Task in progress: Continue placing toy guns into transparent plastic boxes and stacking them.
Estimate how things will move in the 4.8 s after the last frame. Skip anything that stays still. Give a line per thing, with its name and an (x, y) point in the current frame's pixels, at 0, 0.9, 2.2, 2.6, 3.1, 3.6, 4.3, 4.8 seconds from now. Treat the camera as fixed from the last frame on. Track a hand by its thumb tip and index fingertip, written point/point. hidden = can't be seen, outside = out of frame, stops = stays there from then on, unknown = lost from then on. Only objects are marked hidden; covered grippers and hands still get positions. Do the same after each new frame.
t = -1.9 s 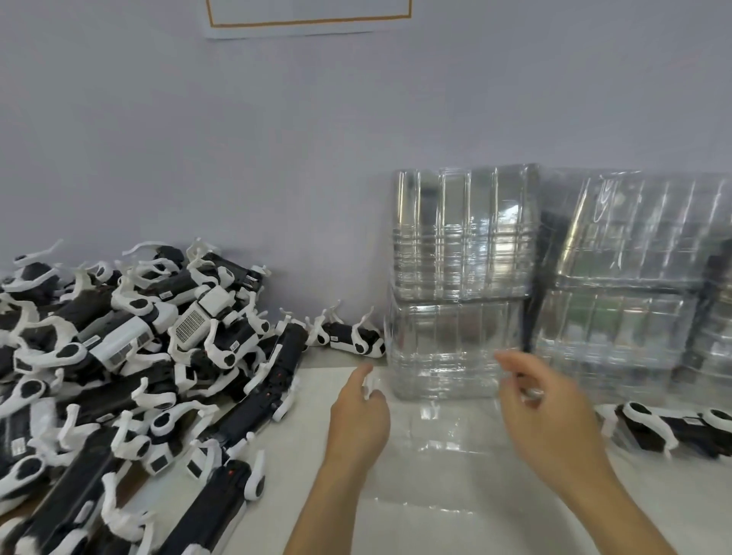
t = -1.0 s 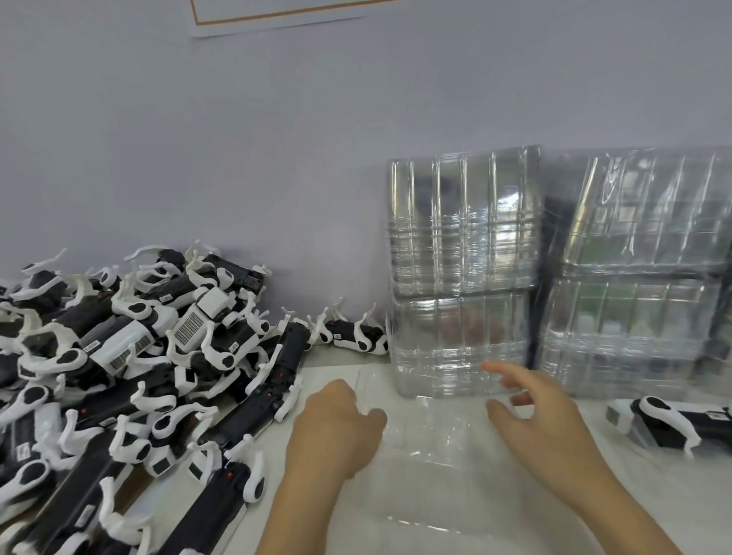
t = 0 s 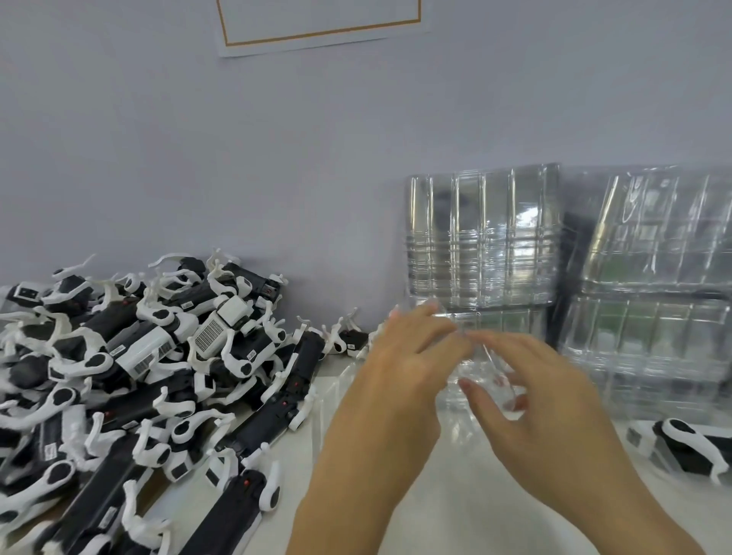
clear plastic tray: (440, 395) (449, 404) (460, 471) stops
black and white toy: (263, 426) (263, 426) (263, 426) (250, 440) (288, 377) (335, 333) (459, 363) (490, 354)
left hand: (416, 382)/(466, 349) (384, 380)/(372, 333) (324, 420)/(309, 399) (304, 418)/(309, 398) (282, 353)/(293, 342) (273, 307)/(283, 294) (446, 336)/(460, 348) (471, 297)/(482, 303)
right hand: (457, 383)/(457, 326) (506, 407)/(519, 376) (517, 384)/(540, 374) (513, 383)/(532, 380) (528, 375)/(531, 382) (501, 359)/(491, 336) (472, 359)/(470, 306) (487, 367)/(485, 315)

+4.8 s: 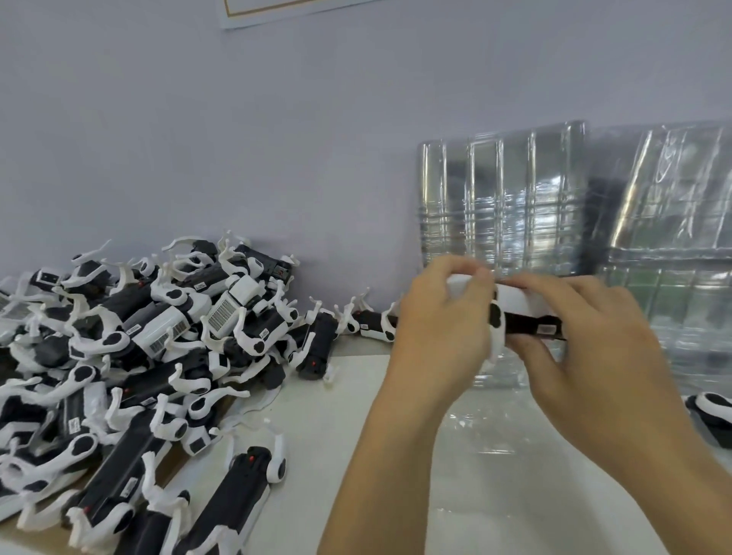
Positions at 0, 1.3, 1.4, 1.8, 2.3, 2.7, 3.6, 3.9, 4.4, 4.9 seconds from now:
clear plastic tray: (486, 449) (471, 445) (471, 446) (468, 447) (466, 451) stops
black and white toy: (509, 311) (462, 375) (465, 384) (462, 395) (458, 396) (459, 398) (461, 412) (461, 411) (443, 414) (455, 416)
left hand: (487, 262)/(499, 269) (402, 369)/(422, 360) (402, 368)/(420, 357) (409, 365)/(420, 368) (418, 368)/(425, 374) (413, 370)/(418, 369) (412, 402)/(420, 373) (412, 402)/(420, 373) (405, 402)/(420, 373) (413, 406)/(422, 375)
right hand: (505, 338)/(503, 283) (473, 385)/(470, 380) (472, 387)/(464, 379) (461, 400)/(463, 395) (454, 399)/(466, 397) (456, 400)/(460, 394) (455, 404)/(460, 399) (454, 404)/(449, 387) (416, 400)/(411, 402) (441, 378)/(428, 364)

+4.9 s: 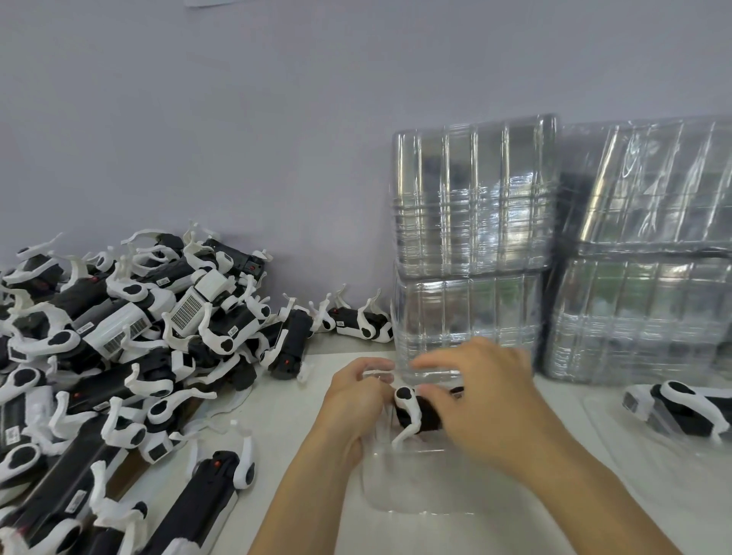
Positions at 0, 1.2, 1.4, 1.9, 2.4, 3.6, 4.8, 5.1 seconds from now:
black and white toy: (430, 410) (447, 407) (447, 406) (448, 407) (448, 406) (447, 406) (440, 406) (440, 404)
left hand: (389, 403)/(399, 371) (392, 398)/(400, 368) (392, 398)/(400, 368) (392, 396)/(402, 367) (389, 394)/(399, 367) (389, 380)/(397, 362) (387, 377)/(395, 364) (381, 371)/(392, 356)
right hand: (417, 373)/(404, 358) (468, 385)/(466, 375) (469, 386)/(464, 371) (483, 413)/(478, 385) (466, 381)/(463, 372) (445, 365)/(426, 359) (407, 387)/(409, 393) (413, 384)/(403, 371)

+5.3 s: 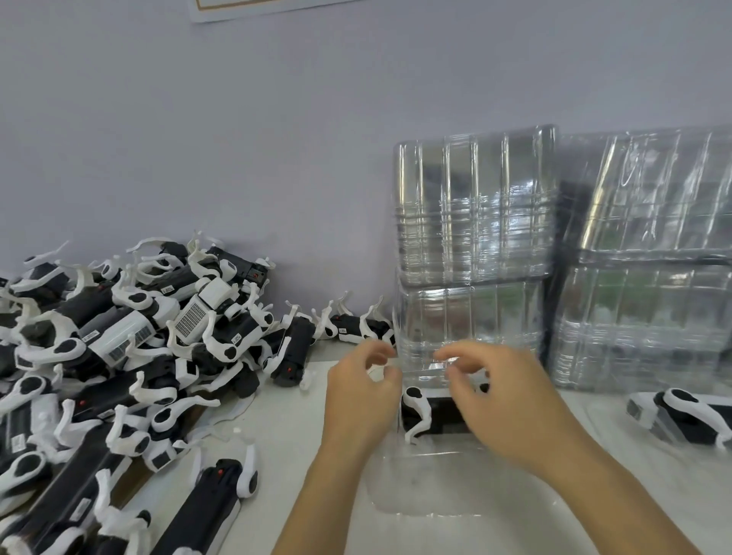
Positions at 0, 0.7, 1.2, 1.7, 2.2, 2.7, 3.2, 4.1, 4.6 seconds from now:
clear plastic tray: (452, 449) (454, 447) (454, 442) (461, 348) (361, 314) (363, 315) (368, 317) (419, 342) (420, 345)
black and white toy: (444, 413) (457, 412) (458, 412) (445, 346) (374, 303) (375, 306) (380, 307) (435, 340) (435, 341)
left hand: (391, 365)/(404, 353) (508, 460)/(468, 400) (499, 467)/(464, 399) (440, 364)/(431, 346) (307, 304)/(369, 298) (313, 307)/(369, 301) (317, 309)/(374, 303) (393, 317)/(416, 323) (393, 325)/(419, 323)
right hand: (448, 366)/(428, 355) (488, 369)/(469, 360) (487, 362)/(469, 356) (591, 304)/(568, 288) (413, 353)/(410, 324) (415, 352)/(410, 326) (418, 359)/(416, 336) (459, 309)/(457, 284) (461, 310)/(460, 287)

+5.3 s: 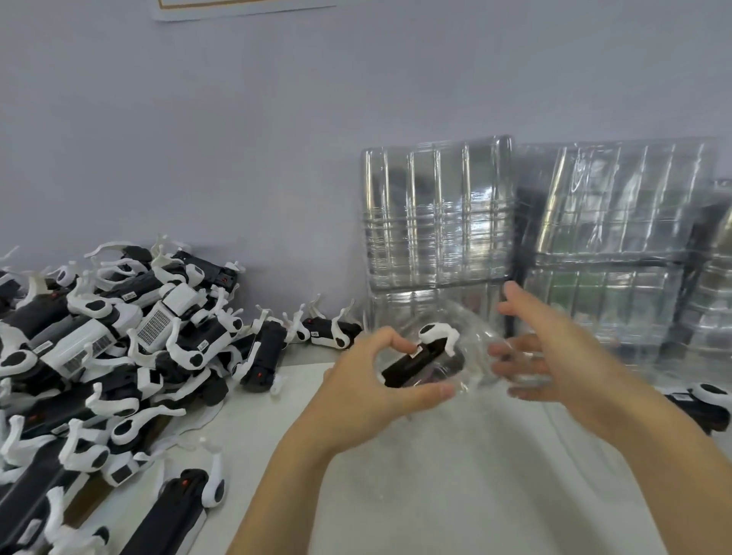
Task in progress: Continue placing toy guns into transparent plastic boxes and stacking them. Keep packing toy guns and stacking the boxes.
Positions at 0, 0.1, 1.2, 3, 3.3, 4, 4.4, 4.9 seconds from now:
clear plastic tray: (432, 357) (442, 376) (579, 336) outside stops
black and white toy: (416, 359) (428, 374) (577, 319) outside stops
clear plastic tray: hidden hidden hidden hidden hidden (455, 158) (459, 148) (495, 59)
left hand: (454, 394)/(422, 356) (474, 421)/(434, 370) (492, 318)/(485, 277) unknown
right hand: (499, 285)/(483, 311) (478, 301)/(469, 331) (671, 253)/(687, 235) outside outside (598, 299)/(583, 282) (592, 303)/(577, 287) (589, 304)/(574, 288)

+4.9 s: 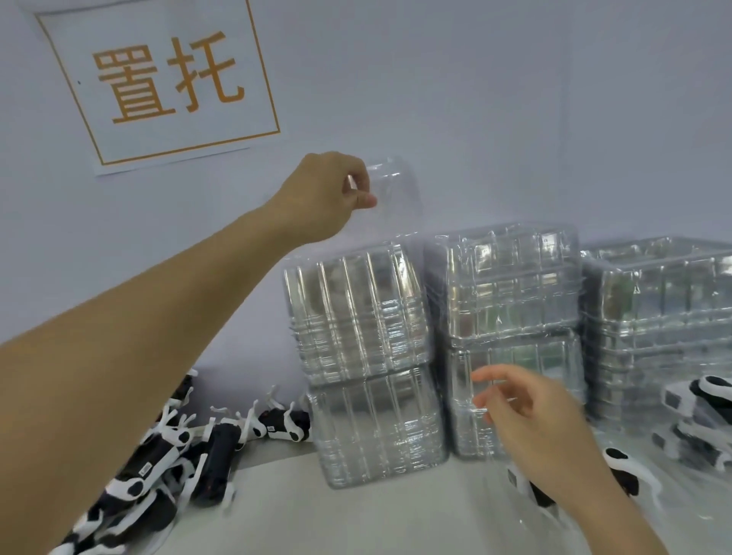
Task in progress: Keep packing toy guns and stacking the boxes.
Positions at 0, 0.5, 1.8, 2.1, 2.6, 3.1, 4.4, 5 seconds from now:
clear plastic tray: (355, 212) (292, 344) outside outside outside outside outside outside
black and white toy: hidden hidden outside outside outside (253, 505) (273, 478) (283, 508)
left hand: (375, 195)/(364, 195) (343, 388)/(346, 368) (193, 529)/(186, 508) outside (142, 538)/(178, 514) (221, 432)/(236, 409) (257, 435)/(289, 444) (267, 514)/(285, 478)
right hand: (486, 392)/(467, 381) (468, 374)/(452, 361) (393, 489)/(380, 458) (389, 482)/(381, 455) (391, 451)/(379, 428) (271, 478)/(250, 429) (296, 481)/(284, 432) (297, 512)/(274, 472)

